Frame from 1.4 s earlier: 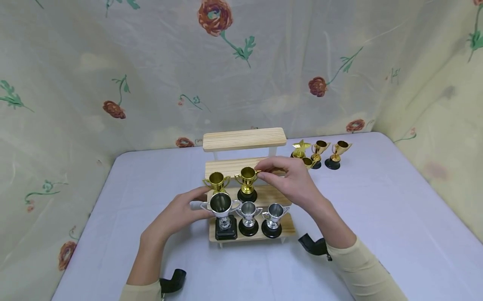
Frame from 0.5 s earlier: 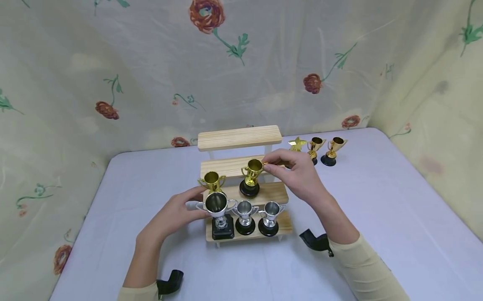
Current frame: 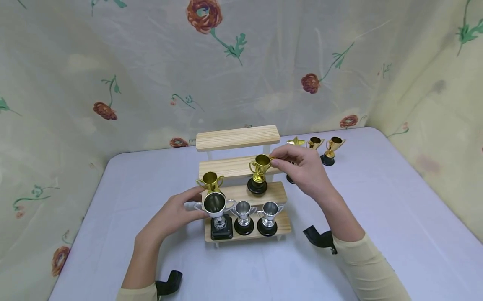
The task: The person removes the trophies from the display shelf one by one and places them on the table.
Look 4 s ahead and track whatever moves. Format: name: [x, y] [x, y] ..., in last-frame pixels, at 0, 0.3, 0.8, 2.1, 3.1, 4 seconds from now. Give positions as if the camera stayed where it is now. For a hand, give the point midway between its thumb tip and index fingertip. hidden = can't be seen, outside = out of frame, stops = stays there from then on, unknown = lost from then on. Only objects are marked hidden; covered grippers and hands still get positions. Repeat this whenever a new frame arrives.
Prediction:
small gold trophy cup: [260, 174] [261, 173] [267, 172] [282, 169] [293, 162] [305, 158]
right hand: [278, 160] [279, 160] [285, 157] [298, 152] [308, 148] [319, 144]

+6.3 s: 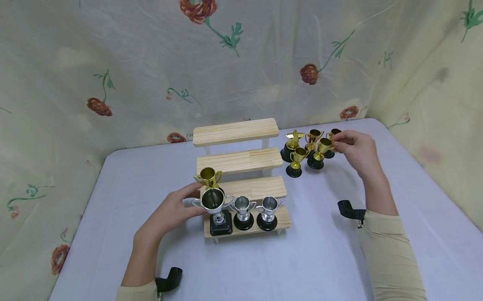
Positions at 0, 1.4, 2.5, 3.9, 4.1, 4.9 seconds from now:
small gold trophy cup: [320, 153] [318, 159] [309, 162] stops
right hand: [336, 142] [332, 147] [328, 138] [296, 147] [292, 150] [285, 155]

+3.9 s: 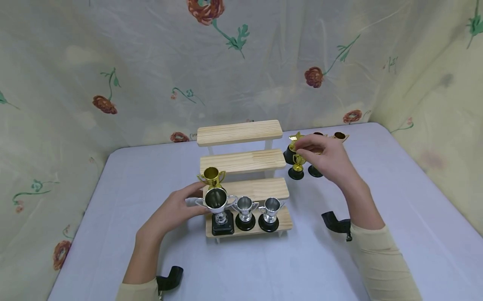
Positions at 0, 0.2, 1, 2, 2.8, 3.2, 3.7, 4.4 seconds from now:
right hand: [300, 149] [296, 152] [289, 156] [267, 165] [255, 165] [245, 170] [234, 172] [229, 176]

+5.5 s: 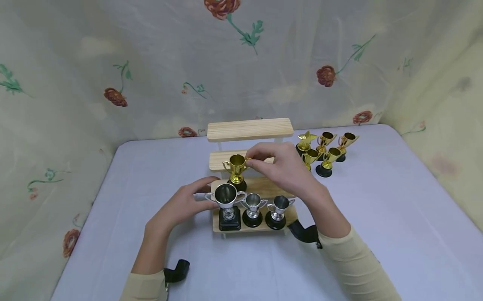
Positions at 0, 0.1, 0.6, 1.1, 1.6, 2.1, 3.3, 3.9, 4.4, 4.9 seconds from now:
small gold trophy cup: [237, 173] [240, 172] [254, 167] [269, 164] [277, 163] [287, 162] [323, 157] [340, 159] [346, 160] [348, 161]
right hand: [255, 163] [258, 162] [272, 155] [287, 150] [296, 149] [305, 147] [341, 145] [356, 146] [362, 147] [365, 148]

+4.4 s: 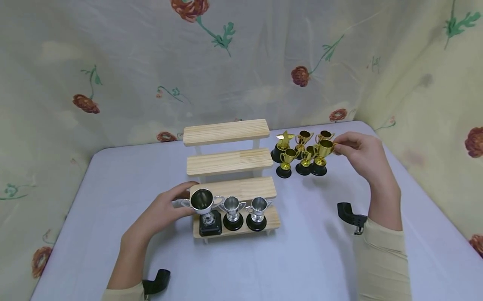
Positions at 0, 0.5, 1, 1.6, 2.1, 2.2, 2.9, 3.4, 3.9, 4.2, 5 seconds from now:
small gold trophy cup: [321, 157] [328, 158] [332, 157] [330, 157] [326, 158] stops
right hand: [336, 144] [339, 145] [345, 144] [343, 146] [342, 147] [342, 147] [343, 148] [353, 139] [345, 136] [335, 139] [320, 142]

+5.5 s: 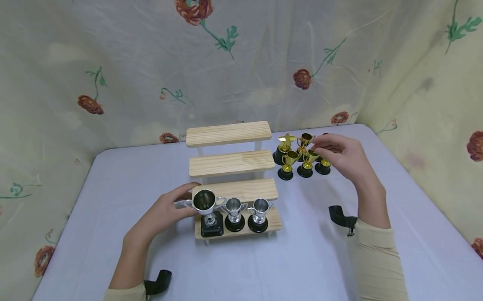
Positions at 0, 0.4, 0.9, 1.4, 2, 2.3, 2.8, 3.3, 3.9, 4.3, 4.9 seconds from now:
small silver trophy cup: [260, 215] [260, 215] [260, 215] [260, 215] [260, 215] [260, 215] [260, 215] [260, 215] [260, 216] [264, 214] [273, 210]
right hand: [317, 146] [312, 148] [302, 159] [293, 168] [282, 181] [280, 185] [278, 193] [277, 201] [275, 202] [277, 198] [286, 193]

